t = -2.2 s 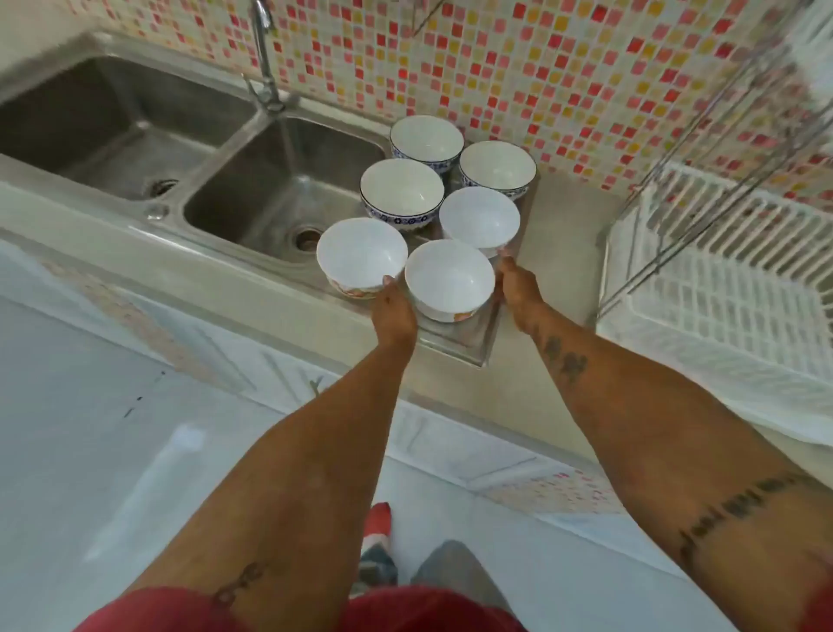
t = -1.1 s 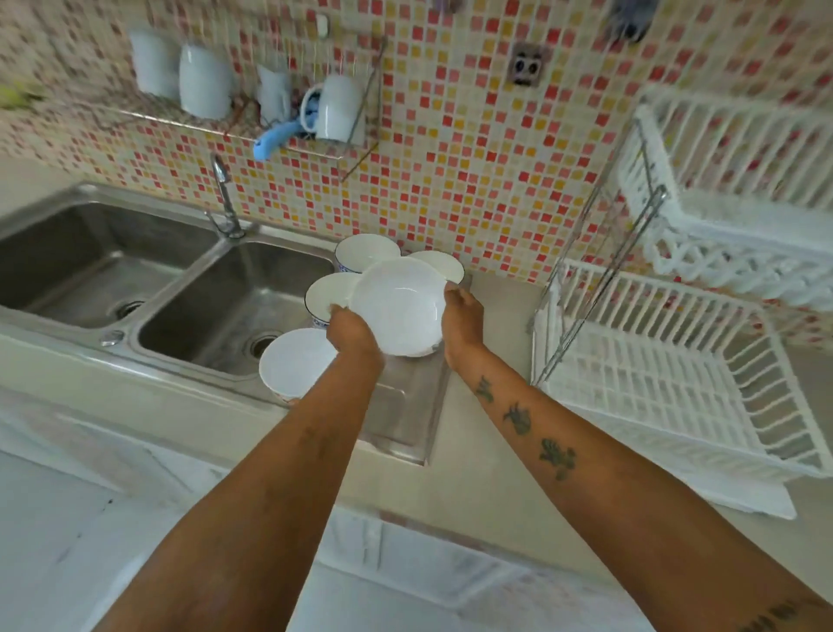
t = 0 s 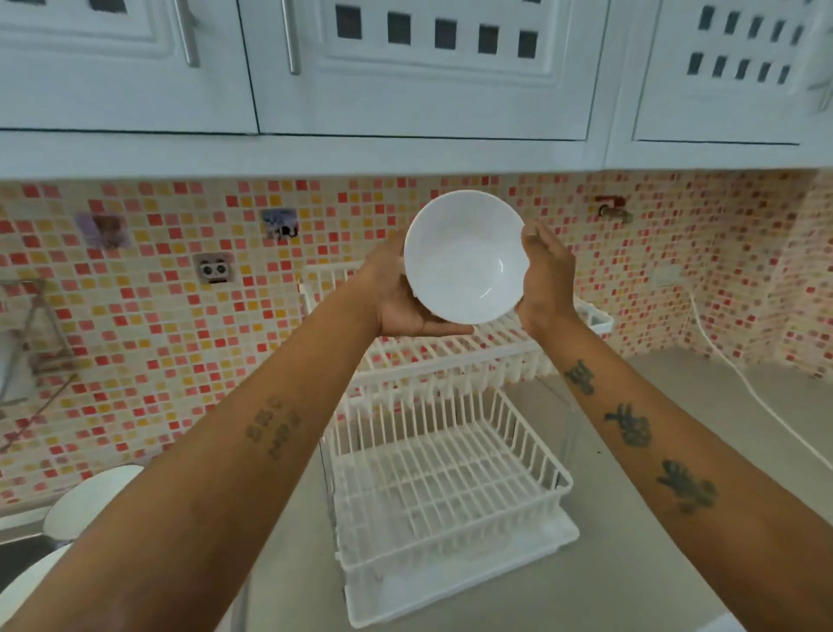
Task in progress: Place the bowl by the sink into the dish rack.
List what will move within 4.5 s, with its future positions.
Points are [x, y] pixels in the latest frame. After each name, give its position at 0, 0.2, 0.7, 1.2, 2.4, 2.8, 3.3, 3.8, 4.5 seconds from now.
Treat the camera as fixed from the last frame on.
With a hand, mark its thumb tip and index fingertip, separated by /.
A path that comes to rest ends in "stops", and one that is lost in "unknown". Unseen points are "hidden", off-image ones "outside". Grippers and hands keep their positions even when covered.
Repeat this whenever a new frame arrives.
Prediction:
white bowl with orange print: [466, 257] [494, 262] [507, 306] [509, 316] hidden hidden hidden hidden hidden
white bowl with printed design: outside outside outside outside outside outside outside outside [412, 265]
left hand: [435, 233]/[462, 256] [475, 223]/[475, 252] [525, 312]/[488, 286] [520, 340]/[493, 300] outside outside outside outside [367, 232]/[401, 250]
right hand: [522, 233]/[506, 236] [546, 225]/[523, 240] [513, 278]/[517, 295] [517, 300]/[517, 292] outside outside outside [69, 509]/[63, 471] [464, 259]/[457, 239]

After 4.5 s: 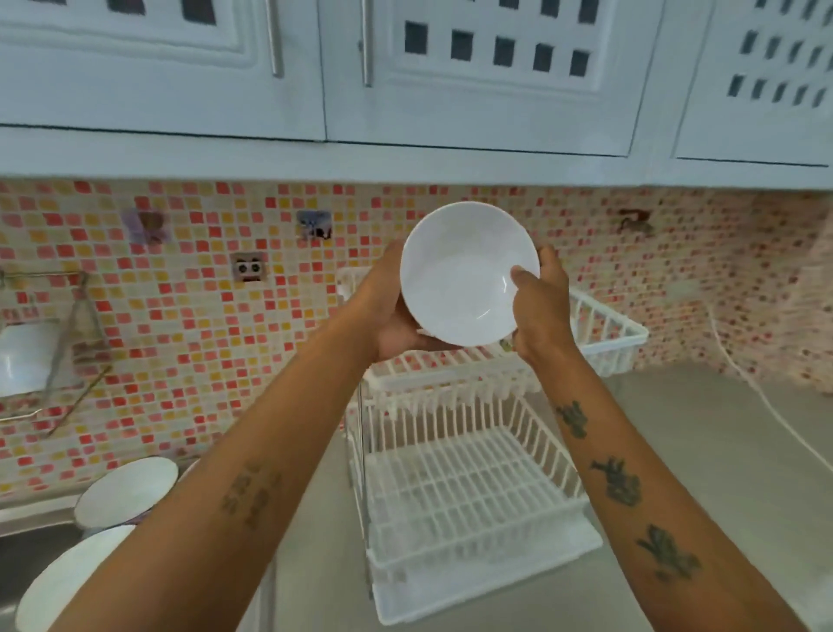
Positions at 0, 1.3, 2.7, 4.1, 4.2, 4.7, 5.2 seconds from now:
white bowl with printed design: [469, 274] [549, 323] hidden [529, 335] stops
white bowl with cartoon bears: [211, 552] [211, 552] [211, 552] [194, 453] [189, 396] [417, 261] [553, 252]
left hand: [428, 240]/[456, 258] [552, 350]/[545, 304] [112, 492]/[107, 536] [171, 461]/[178, 460] [145, 390]/[174, 390] [362, 225]/[410, 244] [525, 223]/[515, 235]
right hand: [516, 270]/[511, 250] [571, 302]/[555, 289] [182, 427]/[183, 433] [236, 429]/[220, 405] [241, 375]/[222, 345] [467, 252]/[451, 212] [615, 203]/[574, 217]

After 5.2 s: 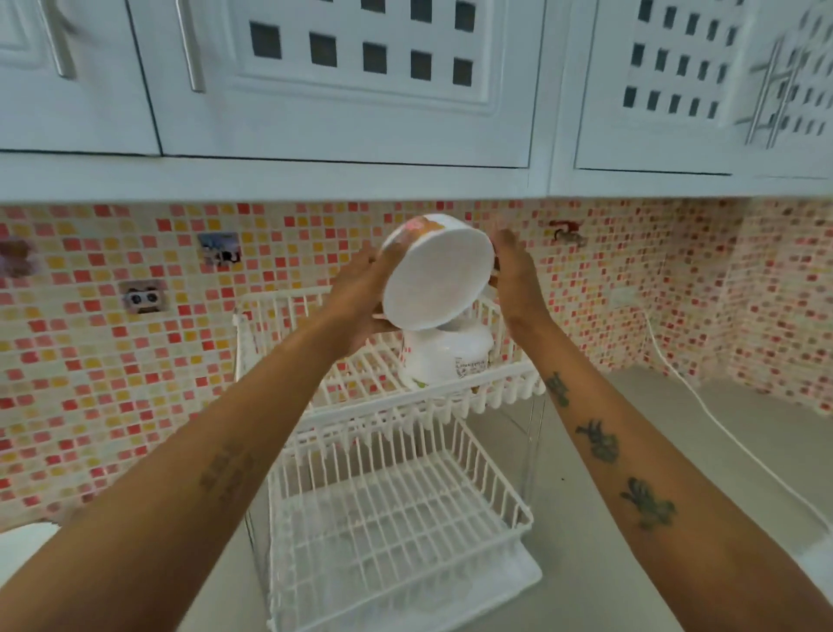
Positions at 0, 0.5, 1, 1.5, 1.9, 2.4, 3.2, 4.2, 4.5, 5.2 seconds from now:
white bowl with cartoon bears: [436, 272] [451, 319] [453, 342] stops
bowl with blue geometric pattern: outside outside outside outside outside outside outside [126, 333] [272, 303] [328, 330]
left hand: [406, 241]/[406, 254] [461, 344]/[434, 295] [461, 371]/[438, 316] [344, 294]/[324, 278] outside outside outside [16, 337]/[62, 309] [211, 275]/[258, 280] [337, 336]/[294, 315]
right hand: [493, 217]/[466, 232] [485, 278]/[481, 315] [472, 308]/[470, 310] [414, 272]/[409, 281] outside/[7, 404] outside outside [222, 297]/[198, 295] [354, 274]/[325, 272] [350, 287]/[342, 329]

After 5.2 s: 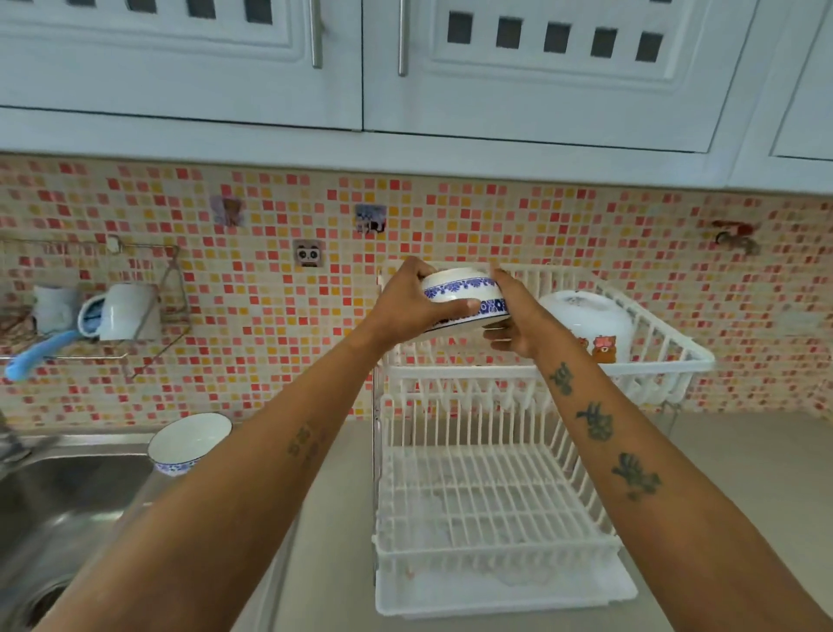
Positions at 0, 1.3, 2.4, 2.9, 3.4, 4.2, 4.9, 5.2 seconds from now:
bowl with blue geometric pattern: [463, 298] [455, 351] hidden hidden hidden [453, 359] stops
bowl with blue floral pattern: [244, 437] [244, 437] [244, 437] [256, 439] [255, 428] [298, 274] [474, 248] [475, 270]
left hand: [475, 303]/[437, 280] [449, 296]/[420, 299] [205, 442]/[217, 469] [240, 457]/[235, 454] [233, 457]/[227, 442] [235, 242]/[307, 268] [481, 249]/[447, 238] [496, 299]/[453, 252]
right hand: [488, 262]/[473, 301] [466, 295]/[473, 294] [277, 431]/[300, 441] [273, 455]/[294, 444] [277, 453]/[293, 430] [356, 289]/[348, 238] [558, 226]/[508, 233] [523, 235]/[494, 250]

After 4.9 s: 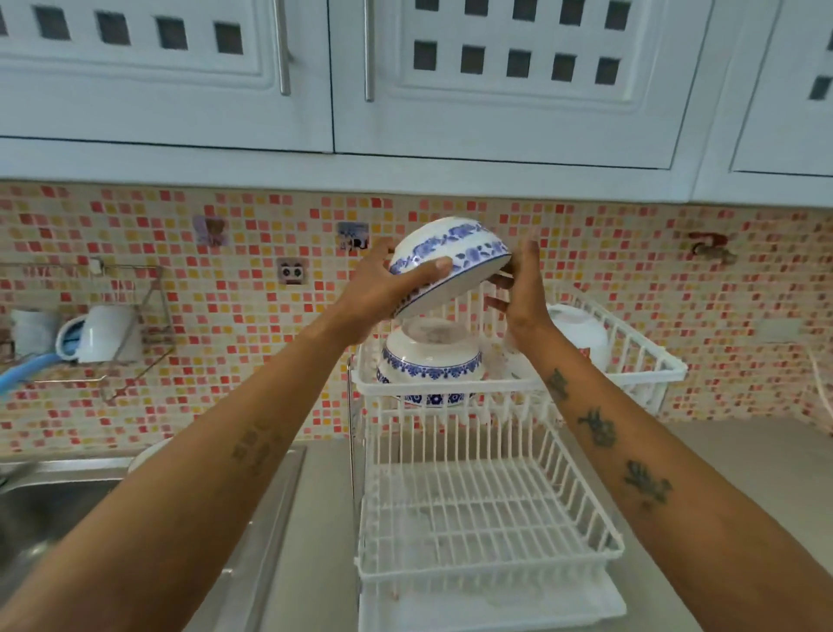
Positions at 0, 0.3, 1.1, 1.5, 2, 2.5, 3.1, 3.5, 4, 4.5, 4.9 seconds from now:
bowl with blue floral pattern: [449, 263] [452, 285] [445, 326] [448, 339] [448, 341] [438, 348] stops
bowl with blue floral pattern: [147, 455] [147, 455] [147, 455] [147, 455] [147, 455] [147, 455] [147, 455] [147, 455] [168, 462] [175, 460] [195, 383]
left hand: [449, 265]/[421, 255] [468, 314]/[427, 268] [459, 351]/[425, 296] [457, 365]/[424, 305] [460, 368]/[423, 311] [414, 275]/[390, 270] [115, 361]/[127, 384] [41, 473]/[45, 500] [136, 475]/[137, 478] [153, 481]/[145, 466] [129, 387]/[191, 389]
right hand: [527, 241]/[482, 248] [495, 250]/[468, 265] [458, 297]/[452, 319] [453, 307]/[452, 326] [456, 310]/[453, 326] [443, 275]/[455, 261] [139, 343]/[145, 359] [178, 433]/[216, 435] [183, 462]/[213, 452] [191, 479]/[211, 454] [228, 394]/[233, 357]

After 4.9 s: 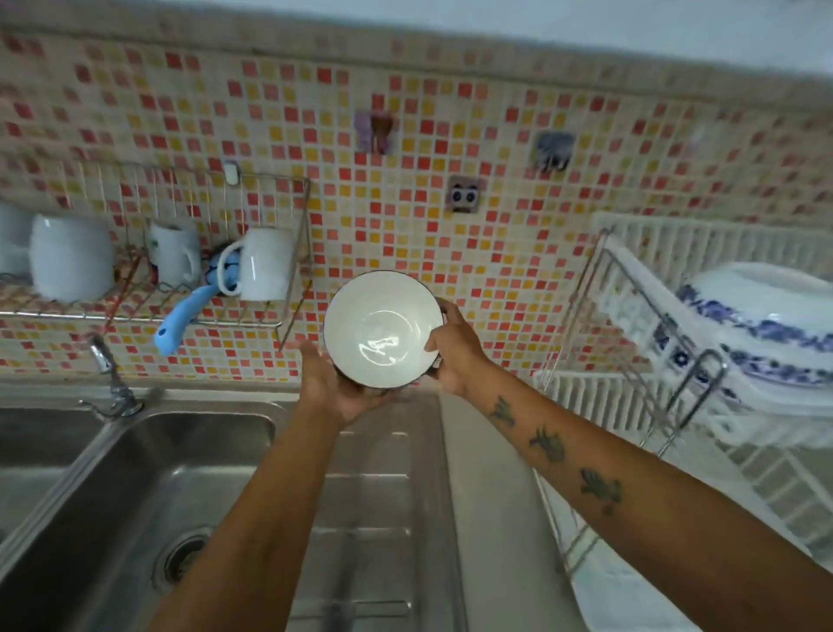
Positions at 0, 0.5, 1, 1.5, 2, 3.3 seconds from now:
bowl with blue floral pattern: [383, 330] [650, 228] outside outside [823, 283] [813, 302]
left hand: [314, 331]/[373, 336] [609, 181]/[645, 235] outside outside/[812, 194] outside/[766, 224] outside/[754, 217]
right hand: [431, 349]/[424, 301] [741, 244]/[745, 151] outside outside outside outside

